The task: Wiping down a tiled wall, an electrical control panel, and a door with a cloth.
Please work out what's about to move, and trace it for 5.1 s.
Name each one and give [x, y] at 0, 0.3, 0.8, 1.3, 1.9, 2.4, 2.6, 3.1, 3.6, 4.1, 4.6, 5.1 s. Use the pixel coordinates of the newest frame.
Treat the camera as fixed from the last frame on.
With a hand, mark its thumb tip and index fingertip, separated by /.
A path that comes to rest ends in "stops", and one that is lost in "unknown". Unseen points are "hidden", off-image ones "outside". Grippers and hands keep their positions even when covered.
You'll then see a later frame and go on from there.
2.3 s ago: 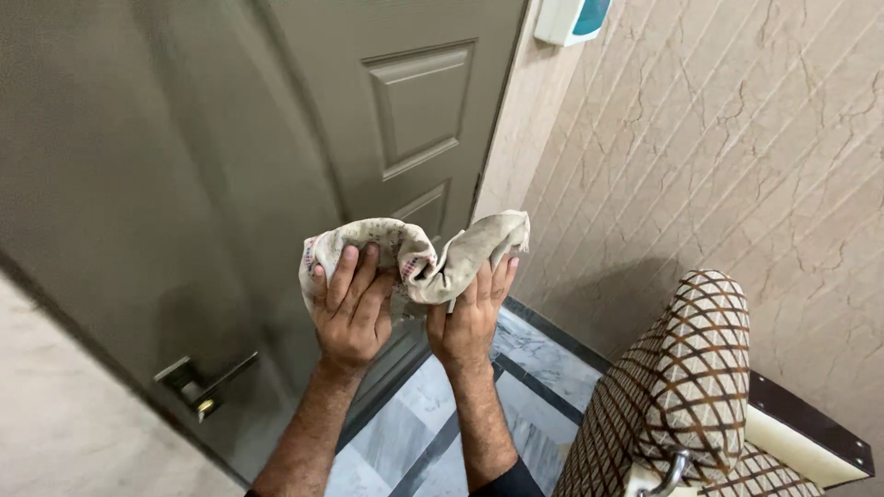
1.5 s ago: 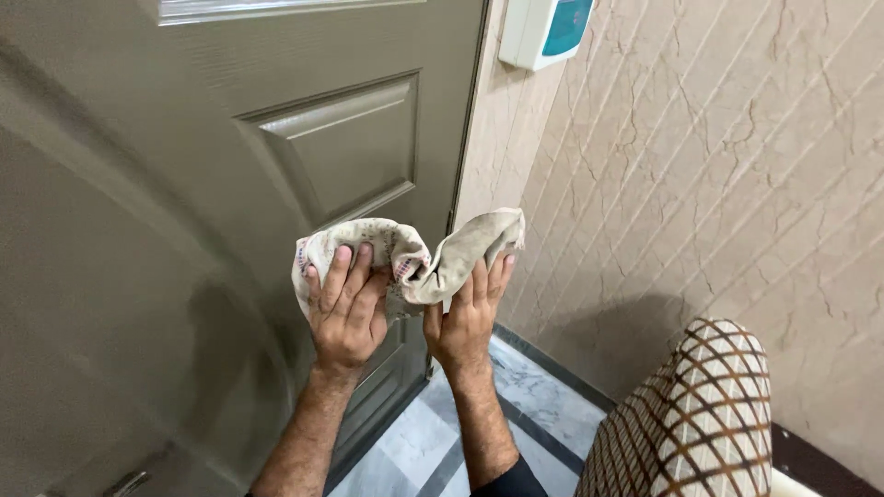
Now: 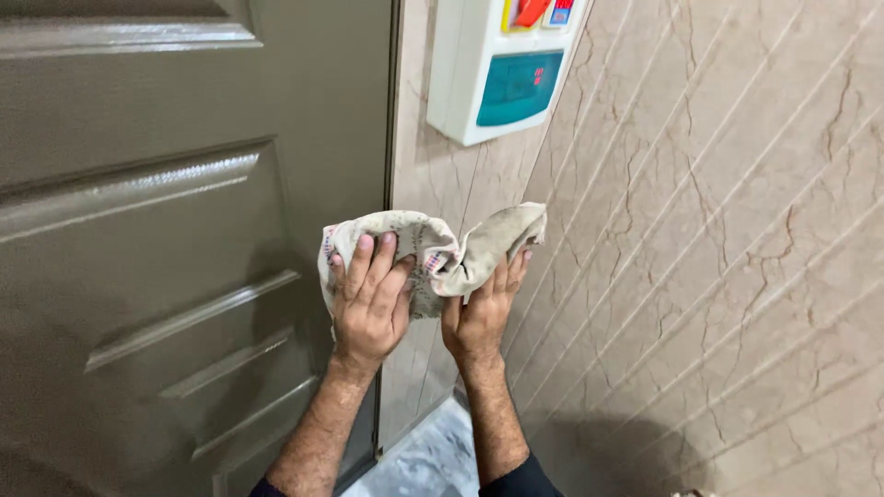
dirty beige cloth: [430, 260] [453, 211] [477, 161] [506, 110] [492, 104] [524, 94] [514, 97] [483, 109] [506, 118] [519, 80] [516, 78] [527, 75]
left hand: [403, 279]/[407, 259] [429, 227]/[433, 213] [465, 182]/[462, 168] [495, 134]/[498, 111] [481, 137]/[466, 104] [521, 125]/[521, 88] [507, 125]/[509, 90] [467, 150]/[448, 124] [502, 143]/[498, 109] [515, 109]/[515, 69] [507, 110]/[508, 71] [519, 108]/[526, 68]
right hand: [455, 282]/[489, 250] [472, 233]/[505, 202] [494, 178]/[517, 146] [514, 125]/[537, 94] [495, 116]/[508, 70] [525, 114]/[547, 77] [515, 123]/[538, 89] [485, 136]/[491, 102] [509, 138]/[520, 107] [513, 104]/[531, 70] [509, 104]/[527, 69] [522, 96]/[542, 64]

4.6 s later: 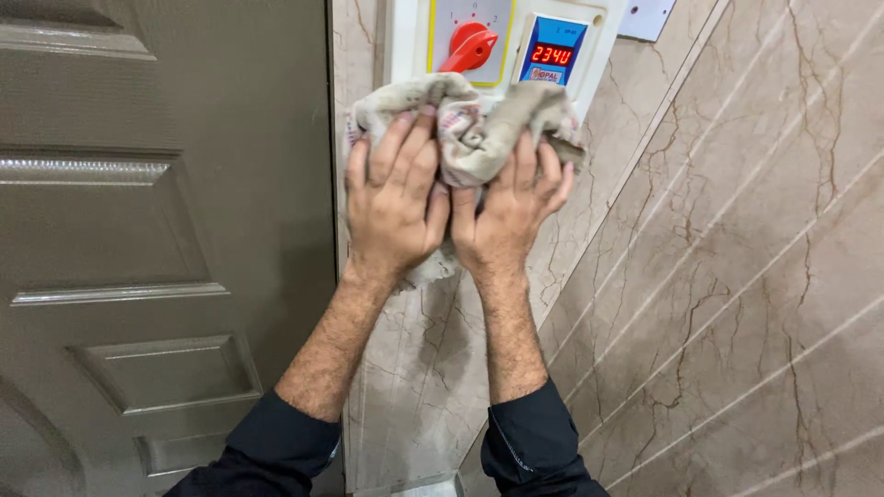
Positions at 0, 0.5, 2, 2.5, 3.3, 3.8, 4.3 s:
dirty beige cloth: [464, 142] [483, 141] [447, 161] [466, 209] [522, 172] [507, 201] [516, 196]
left hand: [439, 181]/[434, 130] [459, 182]/[461, 131] [414, 190]/[400, 138] [448, 238]/[455, 199] [499, 213]/[512, 158] [487, 219]/[498, 182] [509, 185]/[525, 137]
right hand: [453, 174]/[500, 135] [478, 168]/[526, 132] [438, 194]/[459, 159] [469, 234]/[491, 208] [530, 193]/[552, 167] [551, 199]/[595, 188] [555, 150]/[590, 128]

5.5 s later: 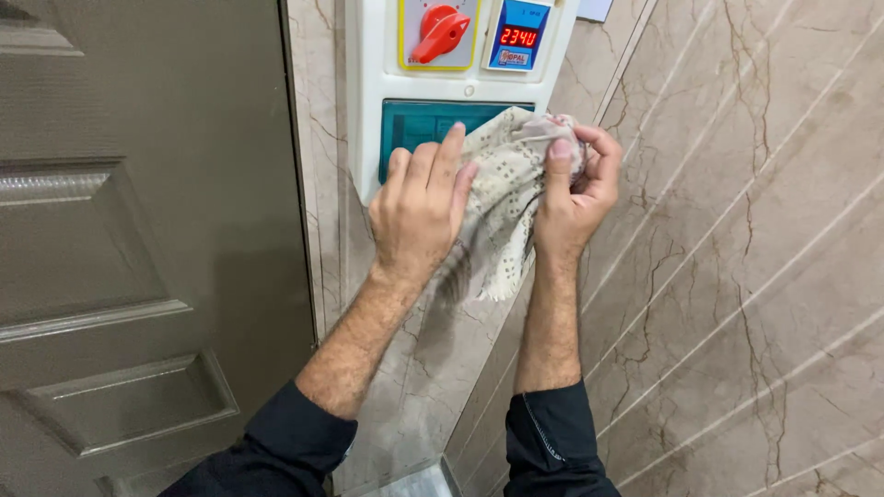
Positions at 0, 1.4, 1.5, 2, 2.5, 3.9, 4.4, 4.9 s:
dirty beige cloth: [500, 196] [480, 265] [490, 256] [503, 226] [531, 227] [488, 223] [459, 240] [430, 243]
left hand: [469, 166]/[457, 133] [486, 141]/[483, 122] [488, 145]/[486, 116] [493, 179]/[498, 154] [470, 181]/[474, 167] [450, 193]/[450, 180] [436, 194]/[433, 183] [407, 187]/[403, 175]
right hand: [556, 142]/[572, 129] [511, 154]/[525, 131] [523, 140]/[533, 119] [548, 107]/[553, 82] [556, 96]/[550, 79] [507, 105]/[498, 81] [460, 102]/[455, 86] [430, 101]/[432, 102]

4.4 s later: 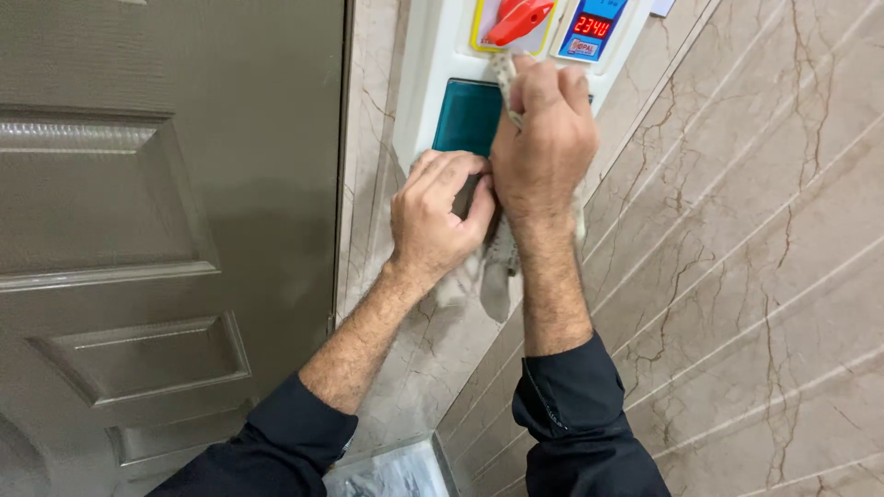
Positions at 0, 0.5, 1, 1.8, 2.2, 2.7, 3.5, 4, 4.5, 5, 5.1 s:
dirty beige cloth: [503, 228] [475, 228] [441, 227] [459, 213] [467, 221] [456, 223] [455, 209] [436, 219] [421, 209] [402, 236] [406, 238]
left hand: [484, 179]/[482, 168] [457, 170]/[456, 157] [418, 166]/[417, 155] [431, 168]/[430, 154] [464, 58]/[452, 39] [474, 54]/[465, 15] [446, 69]/[436, 41] [442, 101]/[439, 77] [424, 106]/[419, 59] [403, 162]/[403, 131] [403, 172]/[401, 145]
right hand: [521, 87]/[520, 70] [491, 84]/[496, 85] [479, 85]/[481, 81] [499, 89]/[500, 75] [512, 87]/[546, 50] [489, 92]/[549, 44] [513, 86]/[542, 68] [461, 74]/[487, 69] [457, 8]/[477, 14] [431, 158]/[434, 127] [437, 171]/[430, 143]

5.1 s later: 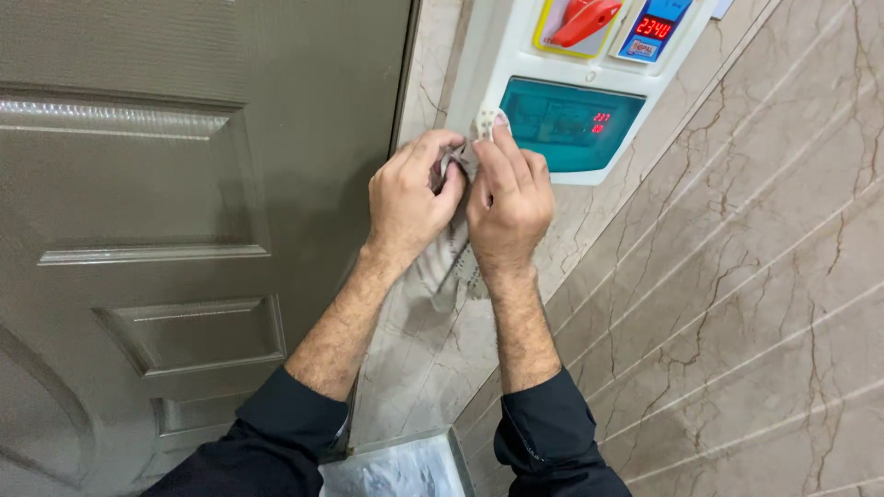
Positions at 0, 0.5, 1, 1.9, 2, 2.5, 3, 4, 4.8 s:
dirty beige cloth: [457, 228] [537, 201] [503, 230] [531, 247] [534, 247] [553, 255] [624, 223] [593, 206] [576, 201]
left hand: [457, 165]/[457, 139] [457, 173]/[457, 155] [493, 151]/[496, 114] [550, 156]/[551, 143] [561, 157]/[563, 144] [573, 144]/[581, 127] [564, 155]/[569, 149] [544, 156]/[547, 151] [524, 155]/[526, 152]
right hand: [489, 165]/[488, 138] [569, 111]/[562, 83] [555, 141]/[570, 121] [582, 166]/[578, 160] [594, 166]/[581, 169] [613, 148]/[601, 142] [656, 100]/[663, 89] [629, 94]/[637, 90] [604, 87]/[616, 90]

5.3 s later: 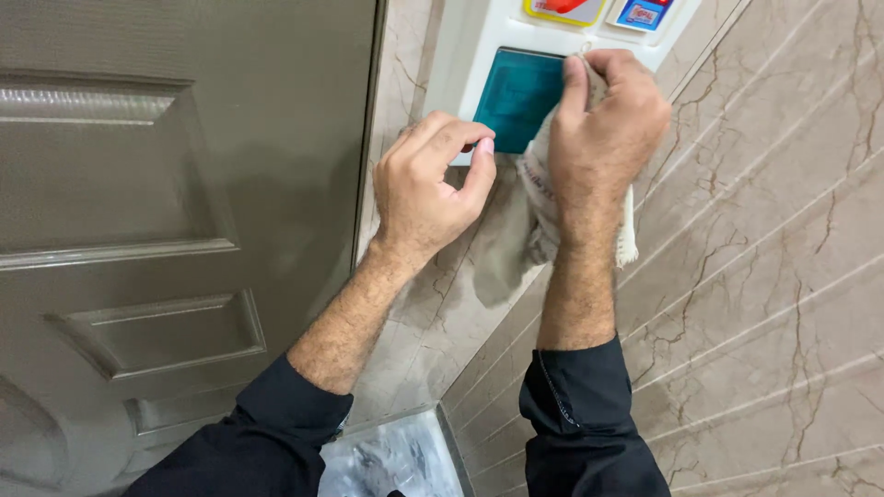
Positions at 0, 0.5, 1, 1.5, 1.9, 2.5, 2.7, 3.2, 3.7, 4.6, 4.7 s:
dirty beige cloth: [541, 186] [509, 183] [482, 188] [483, 213] [477, 194] [498, 192] [486, 197] [521, 195] [545, 200] [559, 194] [544, 213]
left hand: [485, 143]/[485, 139] [455, 147]/[456, 142] [437, 158]/[435, 153] [424, 175]/[422, 170] [379, 172]/[376, 171] [394, 179]/[394, 179] [395, 179]/[393, 178] [402, 172]/[401, 171] [427, 172]/[426, 171] [508, 187]/[507, 185] [515, 192]/[512, 185]
right hand: [574, 57]/[587, 59] [541, 50]/[555, 55] [506, 50]/[520, 49] [487, 96]/[495, 86] [522, 61]/[529, 47] [534, 56]/[539, 50] [524, 54]/[530, 53] [570, 64]/[575, 61] [618, 75]/[625, 66] [562, 100]/[568, 87] [528, 141]/[531, 132]

